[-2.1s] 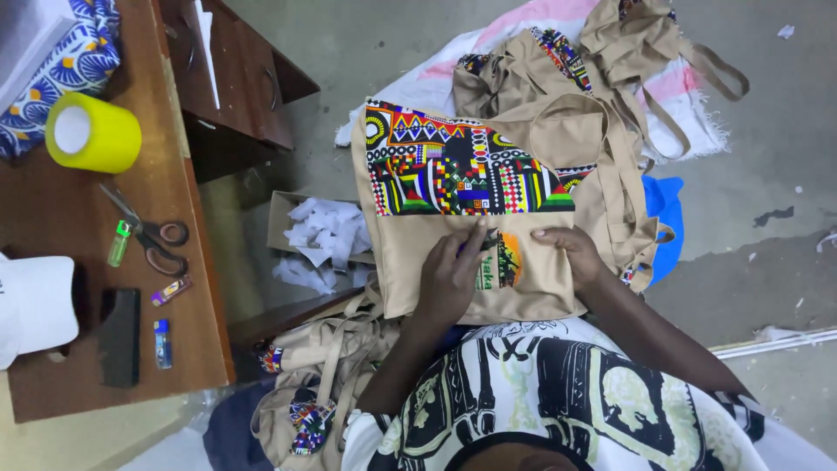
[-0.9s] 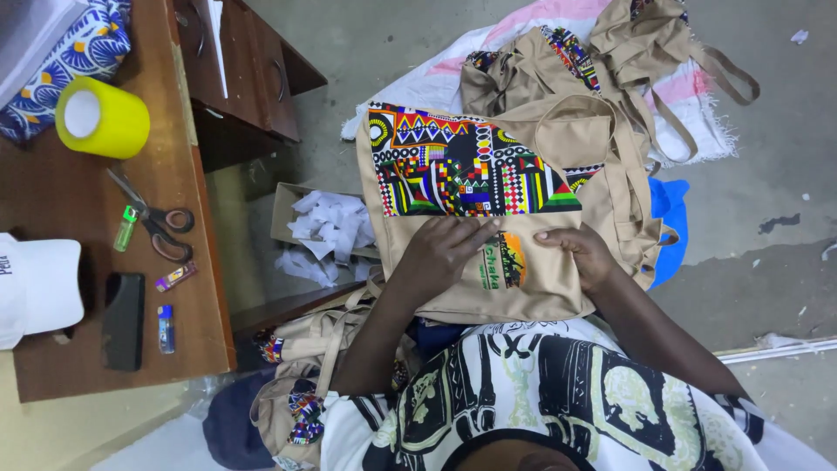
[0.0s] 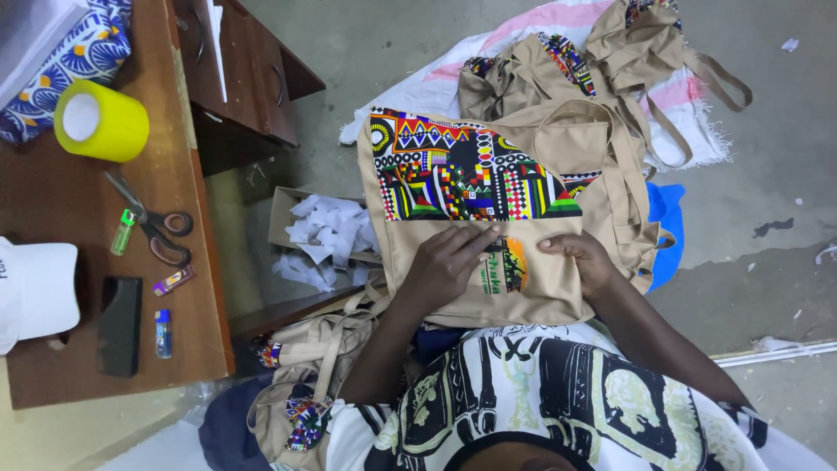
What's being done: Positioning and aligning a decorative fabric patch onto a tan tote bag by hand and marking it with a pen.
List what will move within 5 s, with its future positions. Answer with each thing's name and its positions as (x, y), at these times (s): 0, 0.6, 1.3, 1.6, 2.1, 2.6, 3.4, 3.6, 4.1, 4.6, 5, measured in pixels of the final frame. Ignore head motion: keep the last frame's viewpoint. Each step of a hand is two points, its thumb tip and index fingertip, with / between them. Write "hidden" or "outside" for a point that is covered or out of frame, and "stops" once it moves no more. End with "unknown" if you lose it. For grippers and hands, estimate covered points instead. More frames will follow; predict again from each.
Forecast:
purple thread snips: hidden (492, 241) (478, 257) (470, 262) (476, 260) (475, 268) (475, 260) (475, 260) (475, 257) (477, 268) (477, 269)
left hand: (490, 253)/(502, 227) (480, 246)/(503, 228) (479, 264)/(487, 237) (477, 269)/(483, 245) (481, 265)/(483, 242) (478, 261)/(485, 247) (477, 265)/(480, 244) (478, 263)/(483, 243) (480, 262)/(483, 243) (483, 271)/(487, 247) (480, 275)/(482, 254)
right hand: (555, 246)/(543, 227) (557, 249)/(547, 229) (555, 244)/(533, 239) (564, 235)/(546, 235) (562, 236)/(545, 240) (561, 237)/(543, 242) (562, 240)/(544, 242) (563, 239)/(544, 242) (547, 311)/(541, 303) (570, 259)/(553, 242) (568, 257)/(551, 239)

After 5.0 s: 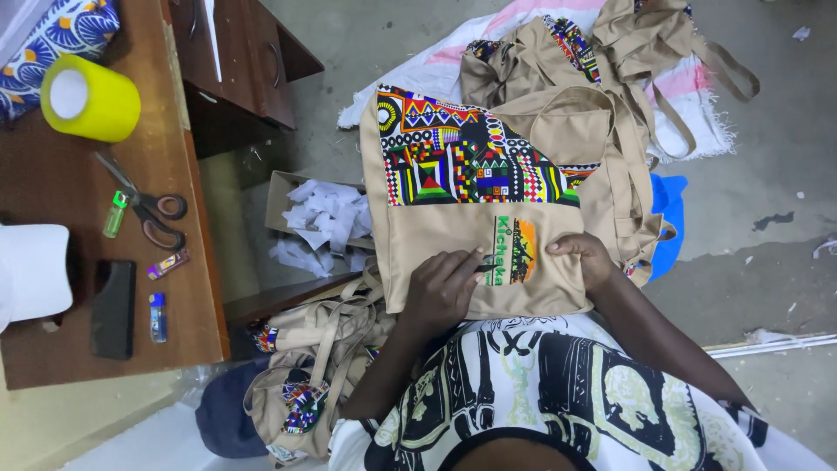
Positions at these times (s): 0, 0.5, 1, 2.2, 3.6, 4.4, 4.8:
right hand: (568, 252)/(551, 233) (566, 250)/(548, 236) (561, 242)/(542, 235) (551, 235)/(534, 243) (554, 242)/(544, 229) stops

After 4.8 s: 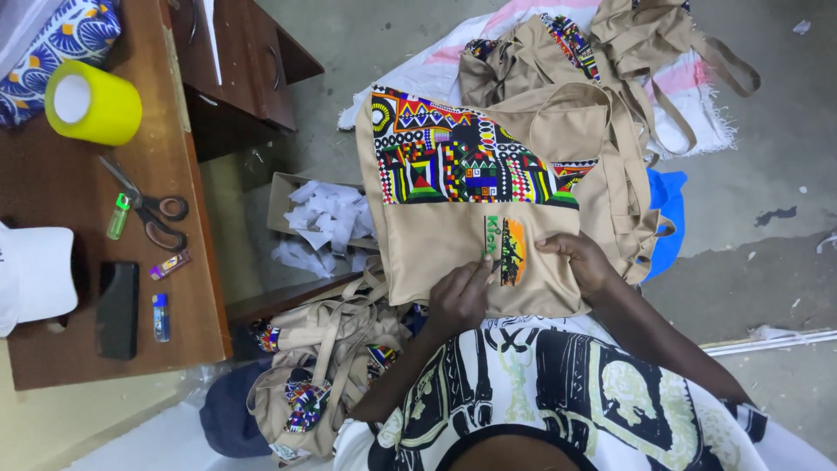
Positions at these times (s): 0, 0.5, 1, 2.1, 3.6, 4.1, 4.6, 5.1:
left hand: (492, 274)/(494, 255) (484, 266)/(497, 244) (483, 267)/(498, 246) (467, 220)/(479, 176) (495, 265)/(494, 236) (493, 265)/(493, 237) (491, 262)/(485, 234) (488, 259)/(491, 236)
right hand: (553, 246)/(543, 233) (553, 250)/(544, 229) (553, 247)/(545, 228) (549, 219)/(530, 218) (578, 213)/(539, 221) (578, 219)/(540, 229) stops

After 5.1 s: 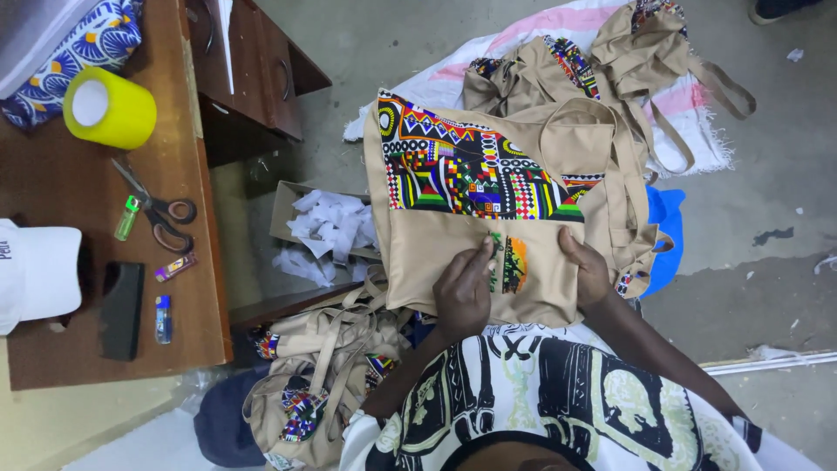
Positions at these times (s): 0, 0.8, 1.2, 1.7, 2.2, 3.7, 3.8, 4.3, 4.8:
purple thread snips: (490, 261) (489, 265) (489, 263) (477, 268) (458, 265) (453, 265) (453, 265) (476, 275) (478, 269)
left hand: (490, 263)/(493, 239) (496, 270)/(490, 247) (496, 270)/(490, 244) (490, 272)/(483, 248) (475, 269)/(488, 248) (474, 264)/(484, 249) (473, 263)/(484, 250) (488, 279)/(483, 254) (489, 272)/(483, 250)

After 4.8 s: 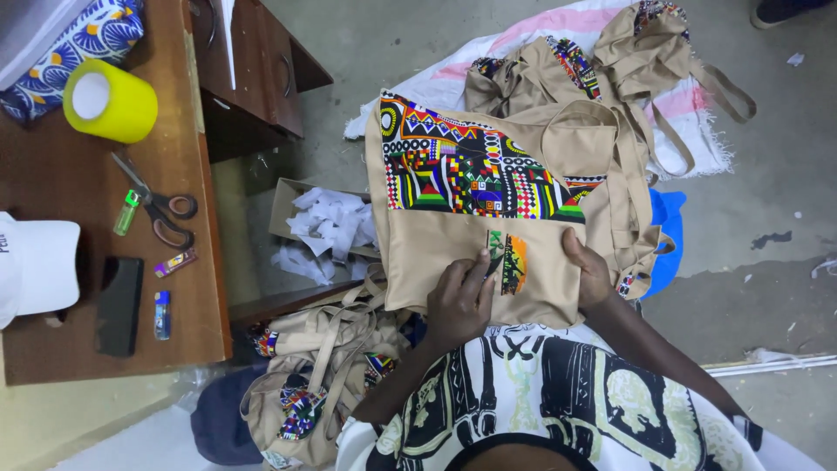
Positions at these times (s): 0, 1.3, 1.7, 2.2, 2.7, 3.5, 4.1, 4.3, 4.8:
tan tote bag with patterned panel and logo: (477, 213) (570, 201) (556, 208) (516, 207) (514, 202) stops
purple thread snips: (490, 268) (209, 241) (199, 314) stops
blue lighter: (162, 315) (162, 315) (171, 262) (473, 279) (486, 256) hidden hidden hidden hidden
left hand: (495, 272)/(490, 251) (246, 229)/(234, 221) (192, 261)/(192, 269) (475, 261)/(484, 261) (486, 234)/(498, 263) (489, 235)/(499, 267) (480, 230)/(491, 262) (480, 229)/(488, 260) (482, 238)/(479, 273)
right hand: (580, 232)/(544, 237) (663, 259)/(633, 234) (623, 260)/(619, 232) (592, 242)/(576, 231) (585, 253)/(575, 239) (592, 247)/(582, 231) (585, 251)/(573, 230) (587, 248)/(575, 229) (600, 232)/(579, 227)

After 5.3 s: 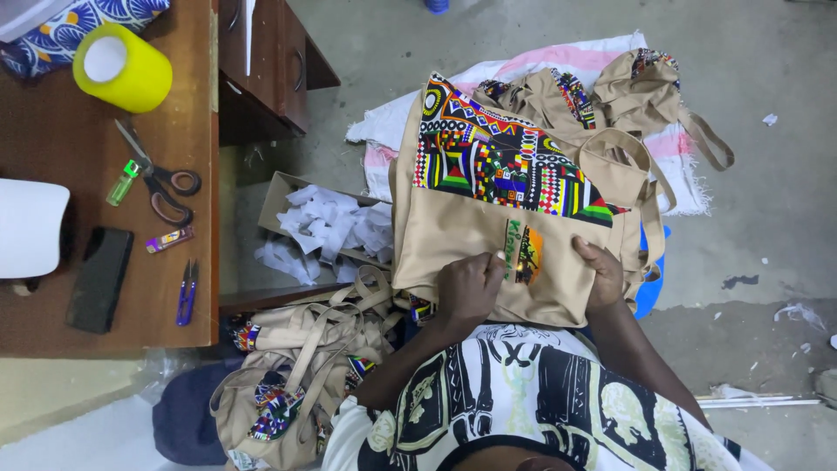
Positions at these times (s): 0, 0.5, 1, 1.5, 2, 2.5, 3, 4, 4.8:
purple thread snips: (187, 293) (187, 293) (187, 293) (187, 293) (187, 293) (223, 267) (504, 266) stops
blue lighter: hidden hidden hidden (350, 228) (162, 260) (152, 284) stops
left hand: (501, 256)/(488, 282) (505, 261)/(491, 286) (488, 256)/(477, 284) (365, 236)/(361, 214) (177, 258)/(160, 253) (224, 276)/(222, 266) (499, 284)/(507, 254) (496, 283)/(504, 256) (495, 283)/(501, 257)
right hand: (590, 245)/(570, 243) (587, 242)/(568, 238) (592, 244)/(570, 241) (553, 292)/(544, 268) (555, 264)/(561, 257) (537, 281)/(529, 251) (560, 266)/(550, 256) (554, 275)/(545, 257) (553, 274)/(544, 257)

